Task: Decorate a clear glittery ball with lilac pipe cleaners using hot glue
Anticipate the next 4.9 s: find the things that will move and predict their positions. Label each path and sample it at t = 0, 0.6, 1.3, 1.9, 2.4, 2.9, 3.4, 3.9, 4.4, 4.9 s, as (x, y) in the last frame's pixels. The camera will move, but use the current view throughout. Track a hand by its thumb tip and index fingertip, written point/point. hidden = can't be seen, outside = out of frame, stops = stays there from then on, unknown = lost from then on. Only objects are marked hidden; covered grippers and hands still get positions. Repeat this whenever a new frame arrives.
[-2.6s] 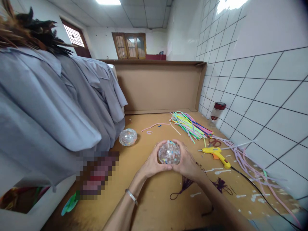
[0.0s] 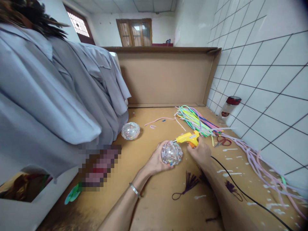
right hand: (190, 144)/(195, 138) (190, 145)/(194, 140) (189, 145)/(193, 142) (189, 145)/(194, 142) (191, 146)/(193, 143) (189, 146)/(193, 142) (190, 147)/(192, 145) stops

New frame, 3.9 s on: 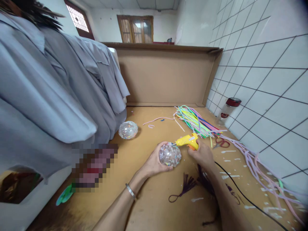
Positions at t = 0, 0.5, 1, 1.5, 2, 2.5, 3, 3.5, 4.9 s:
clear glittery ball: (170, 155) (170, 155) (170, 155) (169, 155) (162, 146) (152, 145) (162, 145) (165, 148) hidden
yellow hot glue gun: (189, 141) (188, 140) (188, 140) (188, 140) (195, 136) (194, 136) (192, 137) (191, 137) (182, 142)
left hand: (173, 169)/(167, 143) (173, 169)/(167, 143) (173, 169)/(167, 144) (173, 170)/(167, 143) (160, 157)/(159, 137) (141, 151)/(152, 135) (170, 157)/(154, 135) (172, 161)/(160, 138) unknown
right hand: (189, 148)/(192, 146) (190, 147)/(193, 144) (189, 147)/(192, 146) (189, 147)/(193, 145) (192, 142)/(195, 143) (191, 143)/(195, 145) (190, 144)/(195, 145) (189, 144)/(193, 144) (179, 150)/(181, 148)

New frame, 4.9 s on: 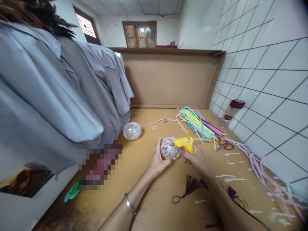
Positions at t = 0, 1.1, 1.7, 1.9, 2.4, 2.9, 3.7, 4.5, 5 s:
clear glittery ball: hidden (175, 143) (166, 146) (167, 147) (172, 148) (170, 148) (168, 149) stops
yellow hot glue gun: (185, 143) (195, 139) (188, 144) (195, 140) (190, 141) (186, 142) (191, 141) stops
right hand: (182, 151)/(185, 150) (188, 146)/(190, 142) (181, 154)/(181, 146) (188, 149)/(187, 142) (183, 150)/(185, 147) (180, 149)/(184, 150) (187, 147)/(192, 145) stops

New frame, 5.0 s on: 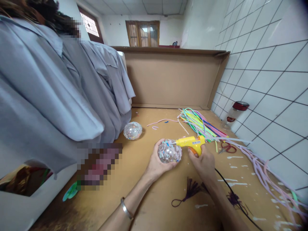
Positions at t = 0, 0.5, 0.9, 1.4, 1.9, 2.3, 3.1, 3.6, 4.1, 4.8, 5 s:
right hand: (189, 150)/(194, 149) (190, 150)/(196, 152) (192, 149)/(197, 151) (191, 149)/(197, 151) (190, 149)/(195, 151) (190, 149)/(195, 151) (191, 149)/(197, 153) (190, 149)/(196, 152) (189, 149)/(194, 151) (191, 151)/(196, 154) (190, 150)/(197, 154)

